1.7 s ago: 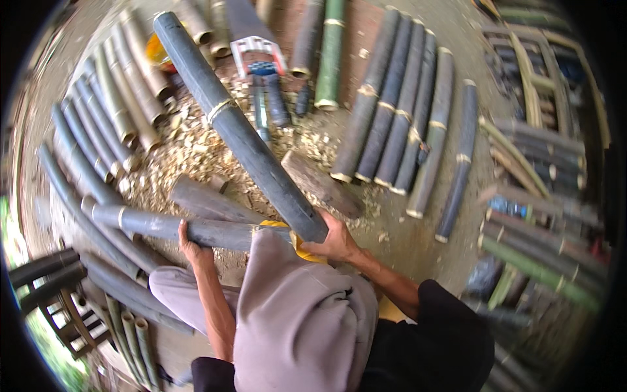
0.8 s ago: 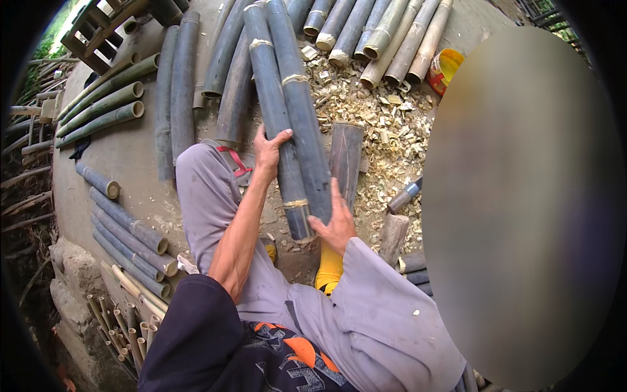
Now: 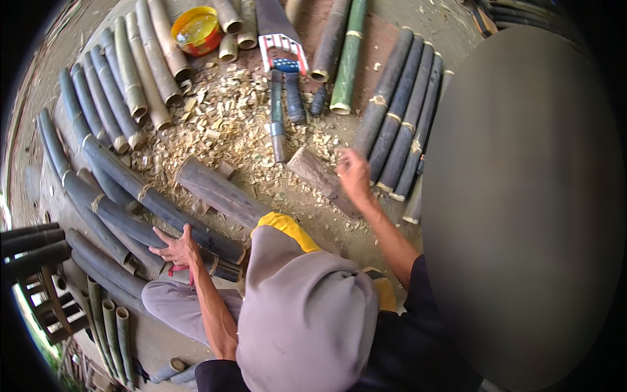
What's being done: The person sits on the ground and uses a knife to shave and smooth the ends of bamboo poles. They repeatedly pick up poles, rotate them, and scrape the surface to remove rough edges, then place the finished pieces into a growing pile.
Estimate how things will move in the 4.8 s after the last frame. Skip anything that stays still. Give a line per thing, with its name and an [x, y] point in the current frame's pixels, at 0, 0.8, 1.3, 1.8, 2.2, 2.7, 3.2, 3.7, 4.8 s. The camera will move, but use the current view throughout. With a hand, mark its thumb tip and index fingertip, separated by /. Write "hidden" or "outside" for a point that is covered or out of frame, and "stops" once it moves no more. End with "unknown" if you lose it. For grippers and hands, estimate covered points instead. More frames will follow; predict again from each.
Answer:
dark bamboo pole with two nodes: [137, 230] [134, 223] [133, 213] stops
grey-green bamboo pole: [379, 100] [365, 99] stops
purplish-grey bamboo pole: [410, 118] [410, 118] [410, 118] [410, 118] [402, 120] [410, 127] [433, 141] [422, 136] [422, 136]
black and orange tape measure: [418, 164] [418, 164] [418, 164] [418, 164] [418, 164] [418, 164] hidden hidden [383, 199]
right hand: [336, 165]/[336, 151] [338, 156]/[348, 142] [409, 187]/[427, 189] [392, 182]/[407, 172] [372, 175]/[394, 160] [380, 174]/[382, 173] [404, 187]/[422, 191] [419, 163]/[416, 161] [381, 201]/[394, 181]

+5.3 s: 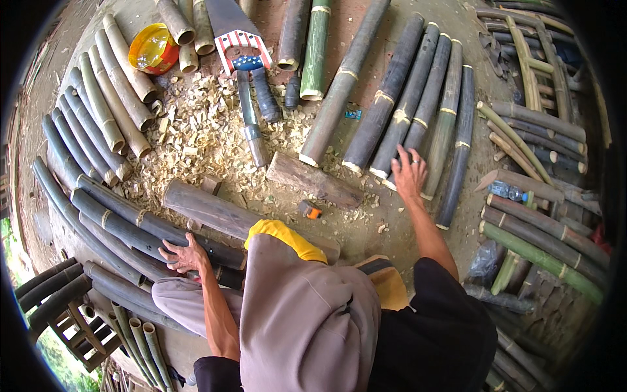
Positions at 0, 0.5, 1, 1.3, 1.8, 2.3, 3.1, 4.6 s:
purplish-grey bamboo pole: [424, 112] [437, 114] [428, 113] stops
dark bamboo pole with scarred node: [407, 103] [407, 103] [403, 102] [412, 112] [400, 114] stops
dark bamboo pole with middle node: [462, 145] [462, 145] [462, 145] [462, 145] [466, 146] [464, 141] [457, 142] [450, 148]
left hand: [187, 235]/[163, 241] [187, 234]/[163, 241] [185, 235]/[162, 243] [186, 233]/[162, 241] [186, 233]/[163, 240] [184, 234]/[161, 243] [188, 233]/[164, 241] [196, 244]/[187, 257]
right hand: [396, 163]/[401, 150] [419, 173]/[433, 154] [393, 144]/[382, 146] [388, 157]/[394, 158] [444, 200]/[460, 200] [430, 204]/[450, 204] [415, 201]/[433, 197] [327, 157]/[321, 141]

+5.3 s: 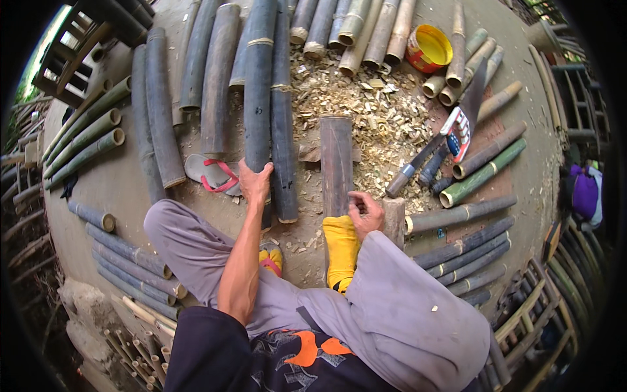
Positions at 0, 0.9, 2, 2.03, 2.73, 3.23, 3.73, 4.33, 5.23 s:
dark bamboo pole with two nodes: [258, 108] [283, 115] [465, 198] [466, 201] [472, 208] [477, 210] [485, 212] stops
thick dark bamboo pole: [282, 113] [284, 111] [484, 215] [484, 218] [481, 225] [483, 225] [490, 226] stops
grey-green bamboo pole: [463, 213] [463, 213] [463, 213] [463, 213] [463, 213] [463, 213] [470, 238] [475, 238] [477, 241]
dark bamboo pole with middle node: [475, 299] [475, 299] [475, 299] [475, 299] [475, 299] [475, 299] [475, 299] [475, 299] [449, 312]
left hand: [271, 164]/[247, 158] [267, 166]/[262, 159] [436, 217]/[432, 192] [439, 219]/[435, 195] [412, 230]/[402, 210] [414, 229]/[419, 212] [398, 228]/[401, 213] [378, 224]/[382, 211] [365, 218]/[368, 207]
right hand: [352, 206]/[351, 195] [273, 199]/[285, 183] [423, 225]/[424, 217] [428, 226]/[427, 219] [411, 238]/[406, 237] [414, 236]/[408, 241] [404, 247]/[428, 246] [403, 270]/[424, 264] [400, 319]/[401, 328]

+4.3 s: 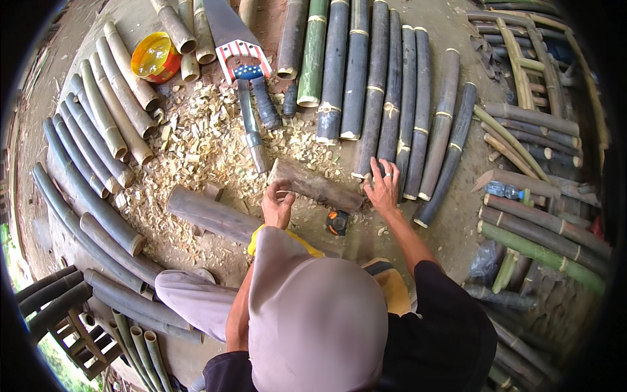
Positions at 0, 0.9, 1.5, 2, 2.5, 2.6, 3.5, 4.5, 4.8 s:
purplish-grey bamboo pole: [422, 115] [422, 115] [422, 115] [422, 115] [422, 115] [422, 115] [422, 115] [433, 112] [435, 112]
dark bamboo pole with middle node: [455, 149] [457, 149] [453, 153] [451, 150] [454, 150] [457, 150] [211, 189] [226, 179] [234, 175]
left hand: [293, 194]/[286, 181] [284, 201]/[278, 189] [281, 199]/[278, 190] [278, 197]/[275, 188] [277, 198]/[275, 190] [278, 198]/[275, 189] [213, 187]/[213, 176] [247, 188]/[233, 181] [257, 186]/[240, 177]
right hand: [368, 182]/[374, 159] [431, 198]/[443, 200] [411, 212]/[431, 210] [411, 206]/[439, 195] [419, 203]/[442, 195] [426, 200]/[441, 197] [411, 175]/[424, 165] [408, 182]/[421, 167] [389, 184]/[404, 173]

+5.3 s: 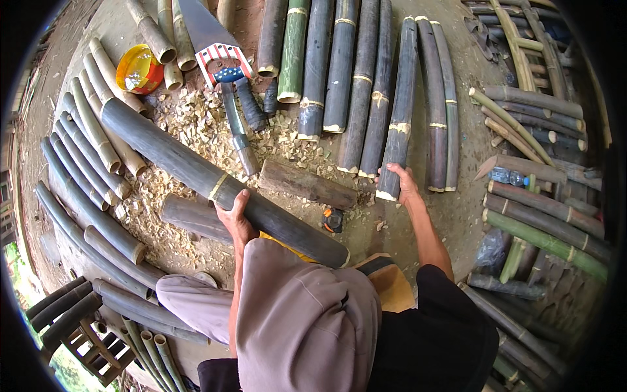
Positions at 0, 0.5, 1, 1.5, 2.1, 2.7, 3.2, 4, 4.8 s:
dark bamboo pole with scarred node: [402, 111] [364, 97] [163, 164] [153, 223] [165, 214] [162, 225] [155, 230] [112, 270] [130, 223]
dark bamboo pole with middle node: [218, 186] [213, 188] [159, 217] [161, 238] [178, 242] [177, 250] [166, 270] [161, 302] [73, 263]
left hand: [245, 191]/[230, 185] [242, 191]/[223, 186] [181, 215]/[165, 214] [183, 246]/[185, 231] [194, 258]/[205, 238] [193, 268]/[206, 242] [189, 286]/[198, 263] [148, 318]/[153, 290] [189, 241]/[184, 244]
right hand: [389, 165]/[385, 167] [367, 206]/[379, 186] [266, 224]/[258, 194] [227, 252]/[222, 231] [241, 250]/[234, 220] [238, 258]/[227, 225] [219, 257]/[207, 218] [147, 252]/[119, 263] [82, 279]/[63, 257]

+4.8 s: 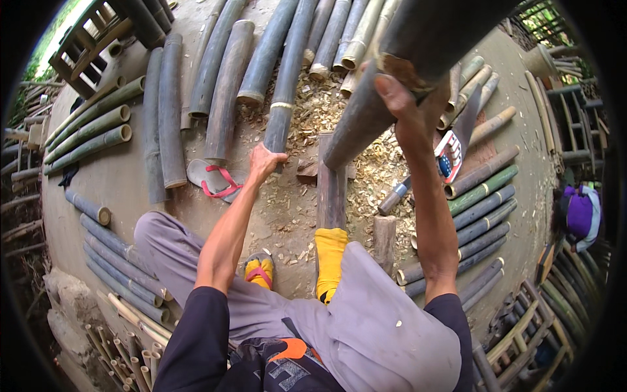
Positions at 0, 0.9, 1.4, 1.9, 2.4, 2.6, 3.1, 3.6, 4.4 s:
dark bamboo pole with scarred node: [287, 83] [247, 65] stops
dark bamboo pole with middle node: [404, 69] [379, 75] [327, 48] [327, 99] [301, 143] [308, 129] [310, 139] [316, 132] [307, 143]
long knife with dark handle: [398, 194] [398, 194] [407, 182] [385, 201] [363, 139] [359, 140] [366, 124] [383, 138] [390, 161]
left hand: [285, 158]/[273, 150] [370, 127]/[342, 49] [347, 59]/[331, 26] [356, 163]/[297, 52] [317, 226]/[284, 101] [278, 131]/[280, 99] [284, 142]/[294, 122] [299, 138]/[308, 119] [347, 230]/[323, 111]
right hand: [380, 72]/[395, 45] [398, 100]/[402, 47] [385, 190]/[410, 183] [363, 230]/[379, 215] [338, 175]/[352, 153] [337, 176]/[350, 154] [381, 165]/[388, 159] [421, 158]/[423, 145] [425, 174]/[422, 161]

